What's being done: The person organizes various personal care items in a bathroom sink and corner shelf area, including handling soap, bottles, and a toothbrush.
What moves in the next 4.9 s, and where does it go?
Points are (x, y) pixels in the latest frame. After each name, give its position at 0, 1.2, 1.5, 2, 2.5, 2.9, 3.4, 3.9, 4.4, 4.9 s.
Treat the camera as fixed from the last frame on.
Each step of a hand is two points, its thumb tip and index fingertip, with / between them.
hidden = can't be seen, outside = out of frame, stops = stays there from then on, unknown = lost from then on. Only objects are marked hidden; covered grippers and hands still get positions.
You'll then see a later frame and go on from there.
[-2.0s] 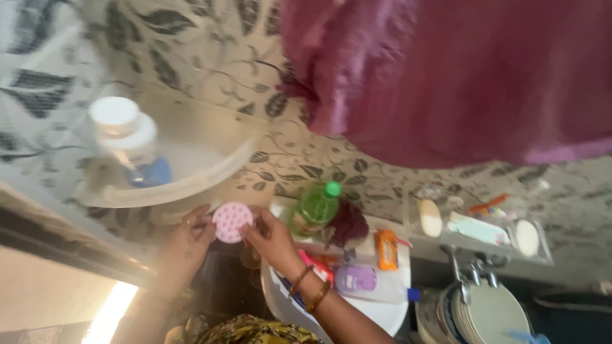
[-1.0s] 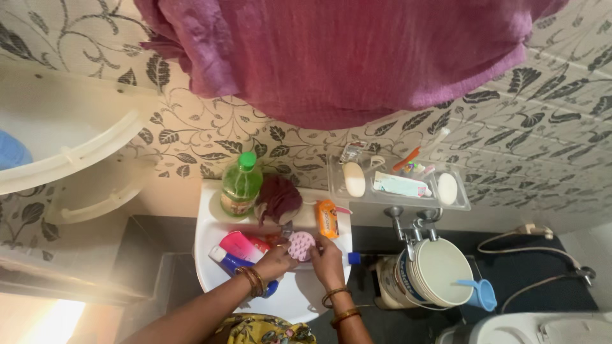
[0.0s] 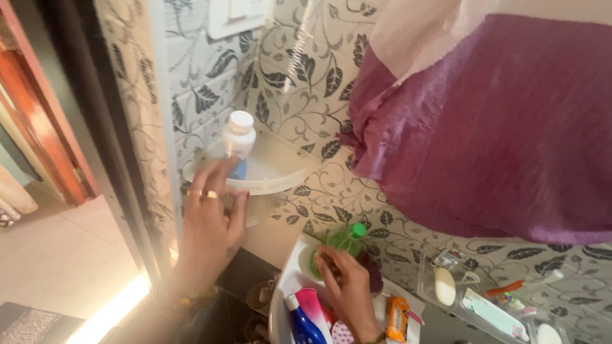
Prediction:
white and blue powder bottle: (238, 145) (260, 93) (269, 93) (270, 96) (273, 94) (281, 91) (280, 92) (276, 96) (314, 203) (370, 297)
left hand: (244, 195)/(236, 170) (270, 119)/(251, 63) (267, 115)/(261, 71) (262, 114)/(265, 74) (260, 109)/(266, 69) (250, 106)/(264, 63) (256, 109)/(267, 69) (253, 110)/(263, 72) (286, 228)/(292, 194) (354, 319)/(363, 283)
right hand: (322, 263)/(323, 247) (255, 130)/(260, 96) (260, 129)/(263, 106) (272, 124)/(273, 96) (273, 116)/(277, 86) (274, 112)/(274, 91) (271, 117)/(276, 96) (264, 117)/(269, 94) (319, 212)/(308, 195) (372, 316)/(393, 295)

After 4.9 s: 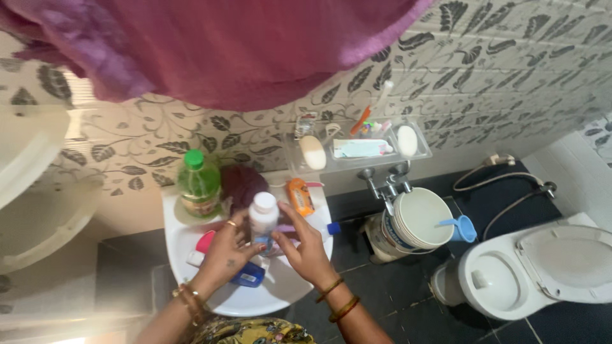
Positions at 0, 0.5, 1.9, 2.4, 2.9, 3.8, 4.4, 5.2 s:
white and blue powder bottle: (263, 220) (287, 228) (288, 195) stops
pink and white toothbrush: (312, 184) (312, 184) hidden (320, 179) (346, 219) (8, 253) outside outside
left hand: (265, 245)/(256, 207) (281, 241)/(275, 219) (307, 236)/(304, 204) (308, 234)/(305, 197) (312, 243)/(306, 211) (114, 290)/(66, 247) (83, 302)/(4, 264) outside
right hand: (273, 235)/(280, 203) (285, 238)/(288, 210) (306, 183)/(306, 181) (333, 189)/(326, 176) (369, 229)/(359, 229) (96, 251)/(62, 229) (14, 184)/(9, 179) outside

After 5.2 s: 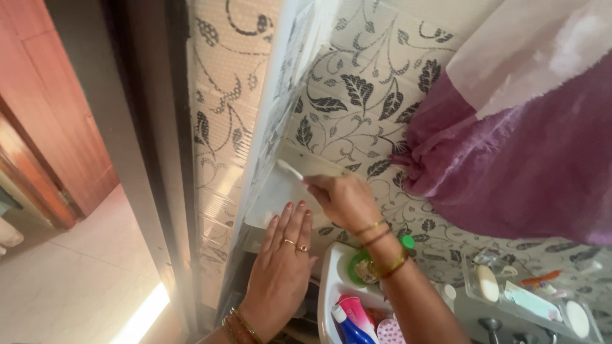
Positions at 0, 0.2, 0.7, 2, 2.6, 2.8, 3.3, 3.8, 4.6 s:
pink and white toothbrush: (304, 180) (306, 192) (334, 177) (363, 183) (394, 200) (375, 189) (354, 177) (364, 183) (387, 195)
left hand: (317, 256)/(310, 209) (309, 247)/(308, 210) (317, 235)/(312, 208) (313, 230)/(321, 213) stops
right hand: (313, 189)/(308, 181) (317, 201)/(310, 192) (341, 184)/(335, 178) (375, 191)/(368, 183) (403, 208)/(397, 194) (387, 201)/(380, 191) (368, 184)/(359, 180) (372, 191)/(366, 180) (397, 201)/(390, 193)

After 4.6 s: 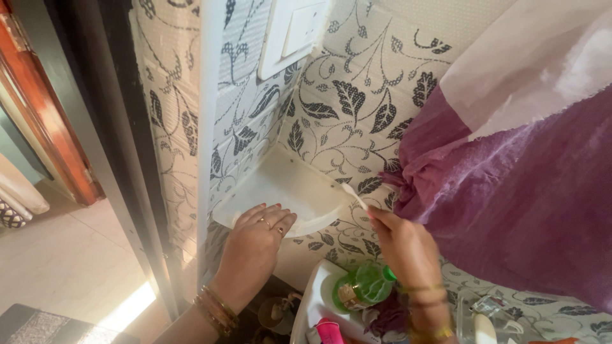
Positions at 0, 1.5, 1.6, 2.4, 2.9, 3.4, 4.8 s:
pink and white toothbrush: (367, 209) (303, 186) (292, 195) (268, 169) (257, 177) (268, 174) (278, 181)
left hand: (276, 232)/(292, 215) (276, 234)/(292, 224) (274, 241)/(288, 223) (269, 244)/(280, 227) (268, 245)/(281, 229) (265, 243)/(280, 228) (263, 246)/(275, 232)
right hand: (375, 217)/(371, 207) (309, 192)/(303, 185) (305, 202)/(297, 193) (285, 162)/(275, 162) (275, 172)/(259, 169) (285, 172)/(272, 169) (282, 176)/(286, 190)

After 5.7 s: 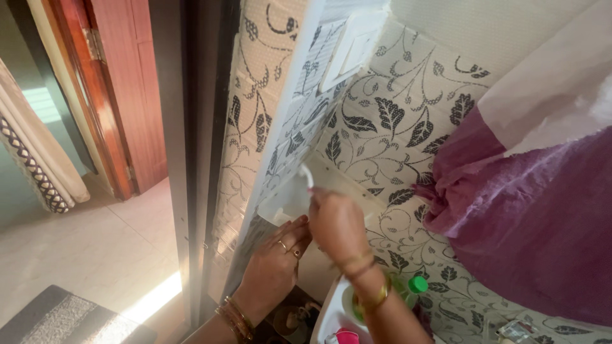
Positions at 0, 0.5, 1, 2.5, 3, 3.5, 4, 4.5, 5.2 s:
pink and white toothbrush: (312, 190) (304, 202) (332, 189) (315, 178) (339, 173) (346, 168) (380, 193) (374, 192) (395, 231)
right hand: (319, 197)/(315, 194) (312, 207)/(309, 199) (342, 199)/(334, 186) (329, 176)/(318, 174) (349, 174)/(339, 171) (356, 171)/(350, 167) (390, 197)/(387, 196) (383, 195)/(376, 193) (402, 241)/(397, 228)

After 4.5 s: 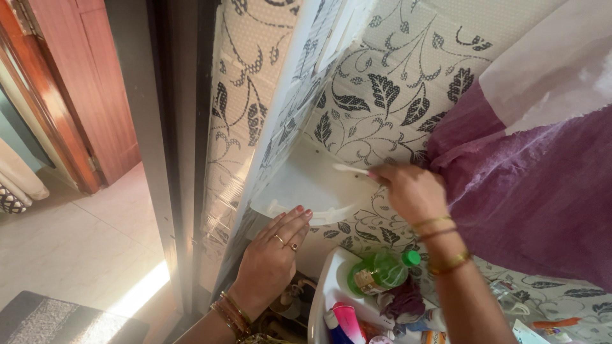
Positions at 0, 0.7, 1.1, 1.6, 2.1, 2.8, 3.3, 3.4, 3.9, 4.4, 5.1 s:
pink and white toothbrush: (369, 173) (392, 212) (389, 203) (363, 180) (372, 187) (344, 170) (325, 163) (321, 165) (330, 147) (328, 140) (344, 149)
left hand: (293, 239)/(308, 222) (289, 238)/(306, 222) (293, 235)/(306, 221) (296, 222)/(309, 210) (295, 220)/(307, 211) (289, 225)/(306, 214) (292, 226)/(306, 214) stops
right hand: (379, 176)/(371, 174) (400, 221)/(394, 208) (398, 209)/(391, 201) (378, 187)/(366, 181) (389, 193)/(374, 190) (354, 178)/(347, 173) (331, 168)/(324, 163) (326, 173)/(321, 167) (343, 146)/(329, 146) (346, 138)/(335, 141) (357, 142)/(360, 148)

